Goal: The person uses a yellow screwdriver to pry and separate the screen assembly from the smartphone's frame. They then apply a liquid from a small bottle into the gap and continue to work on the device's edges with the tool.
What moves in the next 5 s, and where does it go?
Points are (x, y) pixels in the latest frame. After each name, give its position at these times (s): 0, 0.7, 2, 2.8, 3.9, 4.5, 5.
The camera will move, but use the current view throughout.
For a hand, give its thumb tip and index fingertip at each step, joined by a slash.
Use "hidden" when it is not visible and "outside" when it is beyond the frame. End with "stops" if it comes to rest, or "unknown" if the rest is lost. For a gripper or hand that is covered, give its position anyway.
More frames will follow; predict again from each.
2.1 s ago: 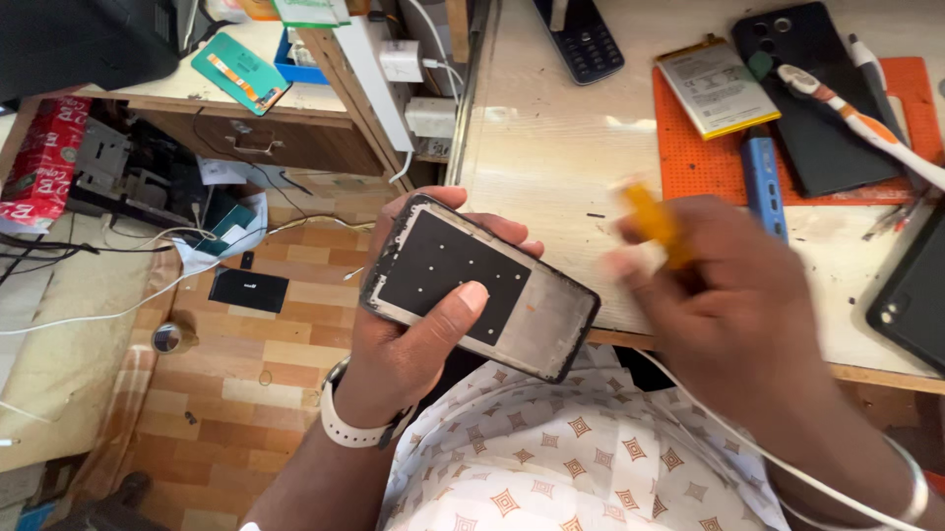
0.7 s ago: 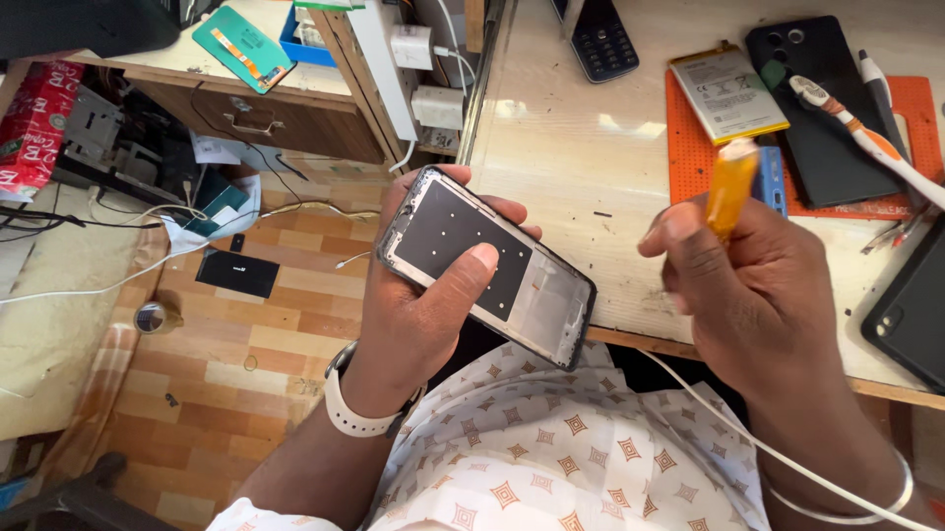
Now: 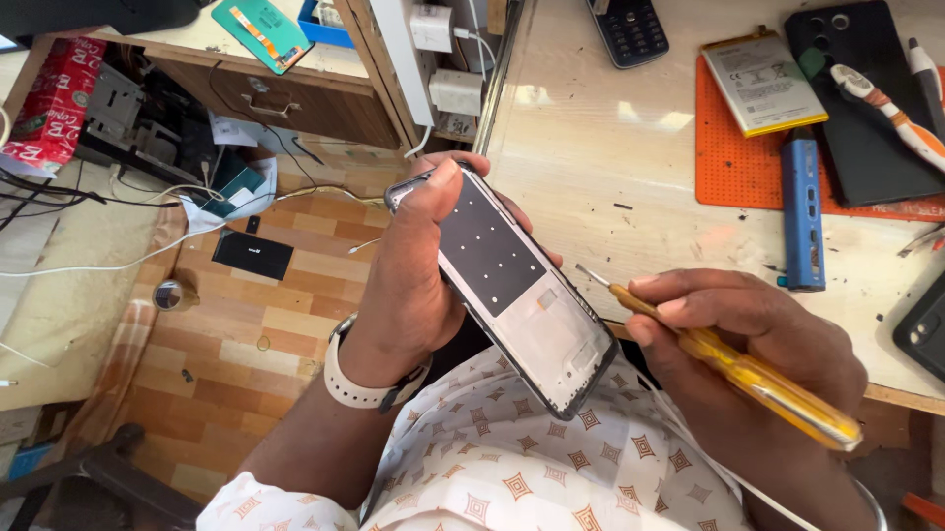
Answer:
smartphone frame without screen: (503, 288) (512, 293) (523, 277) (518, 276) (523, 292) stops
yellow screwdriver: (719, 355) (717, 363) (711, 367) (698, 359) (666, 350) (666, 343) (661, 355)
left hand: (432, 168)/(479, 165) (446, 168)/(483, 168) (475, 193)/(484, 163) (478, 201)/(484, 166) (491, 210)/(498, 176) (503, 221)/(500, 179) (504, 222)/(500, 185)
right hand: (641, 327)/(673, 311) (635, 326)/(665, 307) (628, 319)/(641, 285) (615, 313)/(627, 281) (595, 301)/(604, 280) (592, 300)/(603, 276) (592, 307)/(600, 287)

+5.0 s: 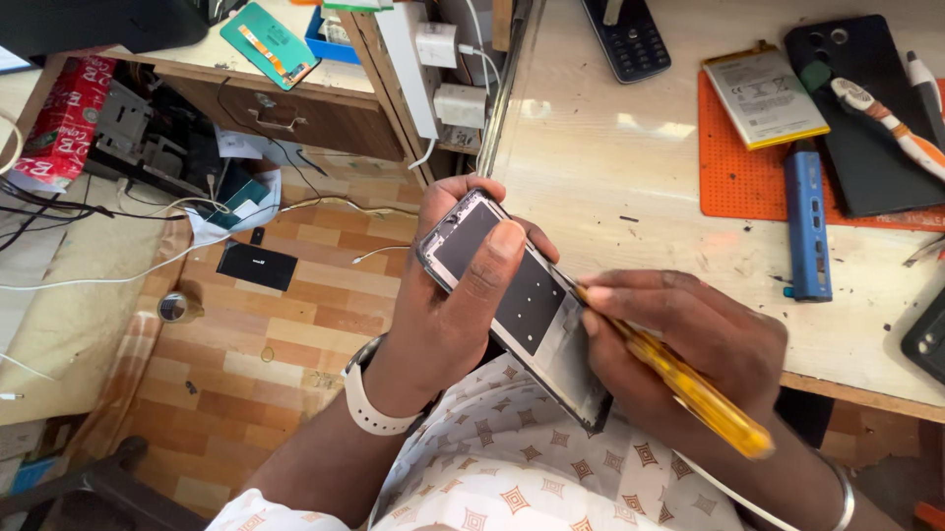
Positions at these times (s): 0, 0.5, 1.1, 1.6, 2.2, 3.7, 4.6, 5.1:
yellow screwdriver: (663, 364) (709, 394) (716, 406) (717, 394) (746, 411) (662, 362) (683, 367) (735, 409)
left hand: (505, 235)/(501, 198) (497, 231)/(494, 193) (487, 234)/(487, 195) (475, 222)/(484, 188) (475, 225)/(478, 186) (485, 242)/(488, 197) (495, 248)/(493, 195) (482, 239)/(490, 199)
right hand: (594, 317)/(601, 297) (621, 332)/(636, 319) (628, 336)/(637, 331) (632, 337)/(641, 325) (654, 346)/(662, 338) (585, 312)/(596, 295) (608, 328)/(621, 307) (649, 350)/(654, 339)

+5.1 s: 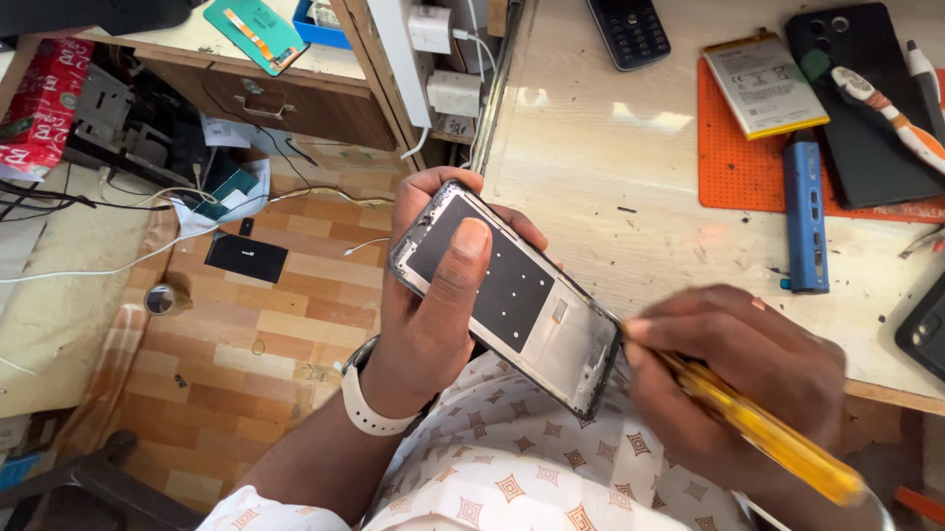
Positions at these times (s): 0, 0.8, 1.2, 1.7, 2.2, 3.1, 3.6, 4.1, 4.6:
smartphone frame without screen: (508, 299) (502, 290) (492, 291) (491, 281) (496, 286) (496, 283) (503, 289) (505, 295) (514, 303)
yellow screwdriver: (727, 404) (718, 340) (734, 323) (719, 328) (717, 328) outside outside outside outside
left hand: (471, 232)/(479, 191) (441, 208)/(469, 173) (377, 204)/(451, 161) (377, 198)/(449, 153) (389, 197)/(463, 142) (357, 174)/(442, 127) (363, 172)/(444, 136) (368, 176)/(448, 145) (369, 188)/(457, 152)
right hand: (640, 345)/(646, 334) (609, 306)/(626, 278) (656, 289)/(650, 264) (634, 295)/(641, 270) (626, 296)/(635, 272) unknown

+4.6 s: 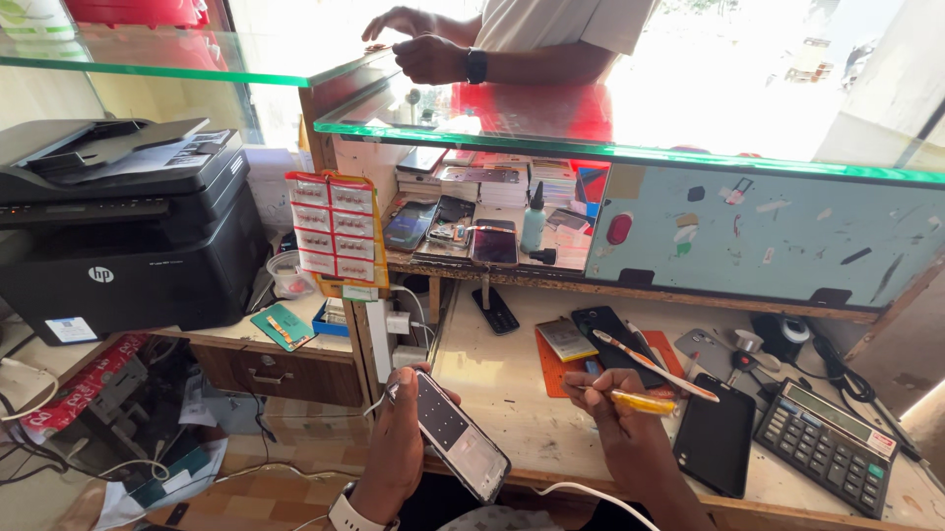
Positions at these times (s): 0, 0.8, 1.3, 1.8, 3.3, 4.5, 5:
smartphone frame without screen: (455, 435) (451, 439) (448, 443) (445, 443) (506, 464) (505, 431) (520, 429)
yellow screwdriver: (628, 398) (643, 396) (635, 399) (631, 402) (585, 478) (609, 486) (601, 479)
left hand: (400, 375)/(431, 370) (397, 373)/(427, 370) (396, 373)/(424, 370) (386, 369)/(417, 369) (508, 440)/(488, 397) (516, 440)/(498, 399) (524, 429)/(516, 419)
right hand: (592, 392)/(594, 391) (604, 393)/(600, 391) (598, 396)/(594, 399) (591, 400)/(592, 397) (547, 458)/(545, 443) (588, 496)/(591, 478) unknown

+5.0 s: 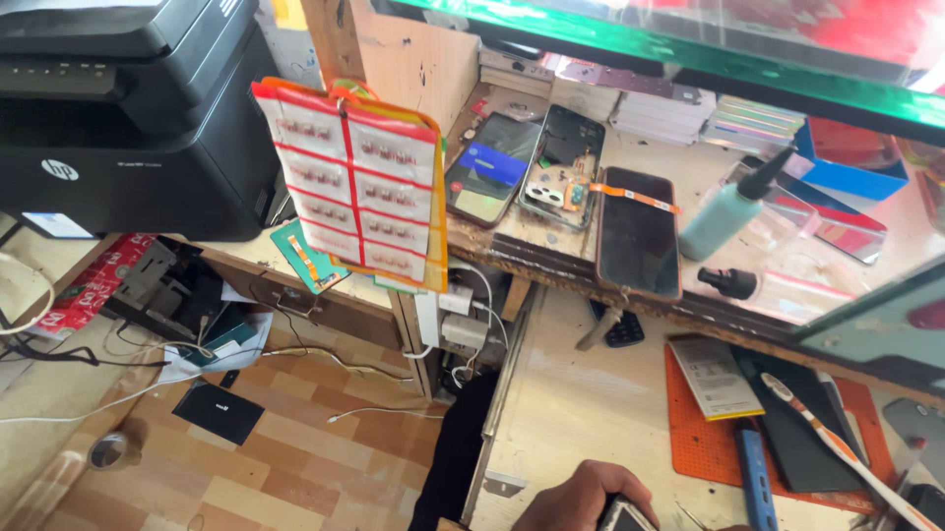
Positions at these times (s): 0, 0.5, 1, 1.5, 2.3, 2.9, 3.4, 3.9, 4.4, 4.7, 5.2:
smartphone frame without screen: (632, 519) outside outside outside outside outside outside outside outside outside outside
yellow screwdriver: outside (700, 518) outside outside outside outside outside outside outside outside outside
red and white hanging packet card: (356, 184) (356, 184) (356, 184) (356, 184) (350, 166) (370, 206) (358, 223) stops
left hand: (640, 528)/(625, 492) outside/(634, 476) outside outside (474, 182)/(495, 94) (475, 220)/(507, 128) (442, 220)/(458, 120) (451, 249)/(452, 141) outside/(624, 492) outside/(648, 514) outside

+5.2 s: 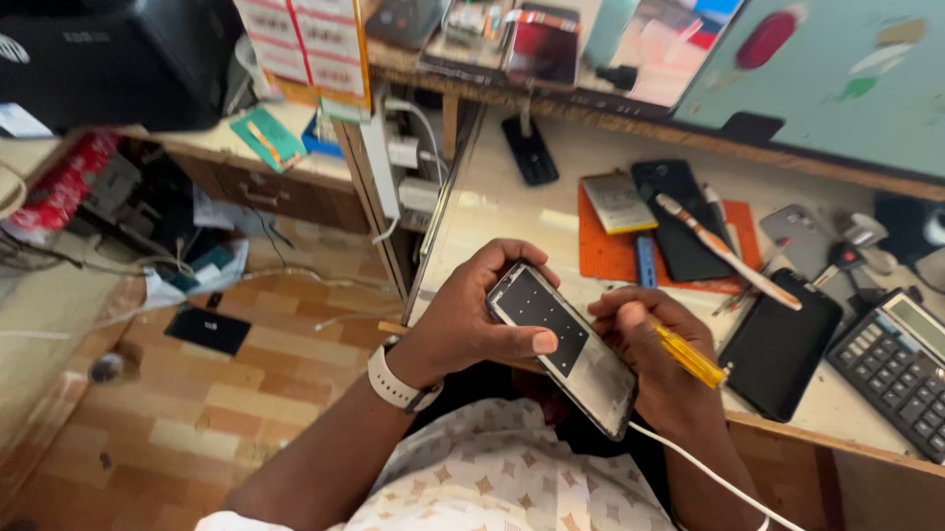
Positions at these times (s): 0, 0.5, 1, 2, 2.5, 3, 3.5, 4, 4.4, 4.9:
smartphone frame without screen: (565, 350) (561, 330) (563, 300) stops
yellow screwdriver: (672, 344) (664, 328) (643, 342) (634, 336) (658, 320) (650, 329) (646, 330) (642, 328) (634, 325) (646, 323)
left hand: (547, 341)/(542, 261) (552, 334)/(541, 264) (573, 310)/(538, 252) (562, 305)/(541, 248) (564, 305)/(537, 236) (565, 306)/(541, 240) (568, 312)/(542, 238) (568, 310)/(546, 242) (565, 313)/(543, 243) (564, 310)/(540, 235)
right hand: (632, 308)/(610, 303) (620, 311)/(633, 294) (600, 332)/(610, 315) (589, 320)/(600, 302) (605, 303)/(602, 286) (588, 306)/(599, 295) (583, 309)/(596, 300) (578, 307)/(592, 298) (571, 304)/(582, 291) (583, 302)/(593, 292)

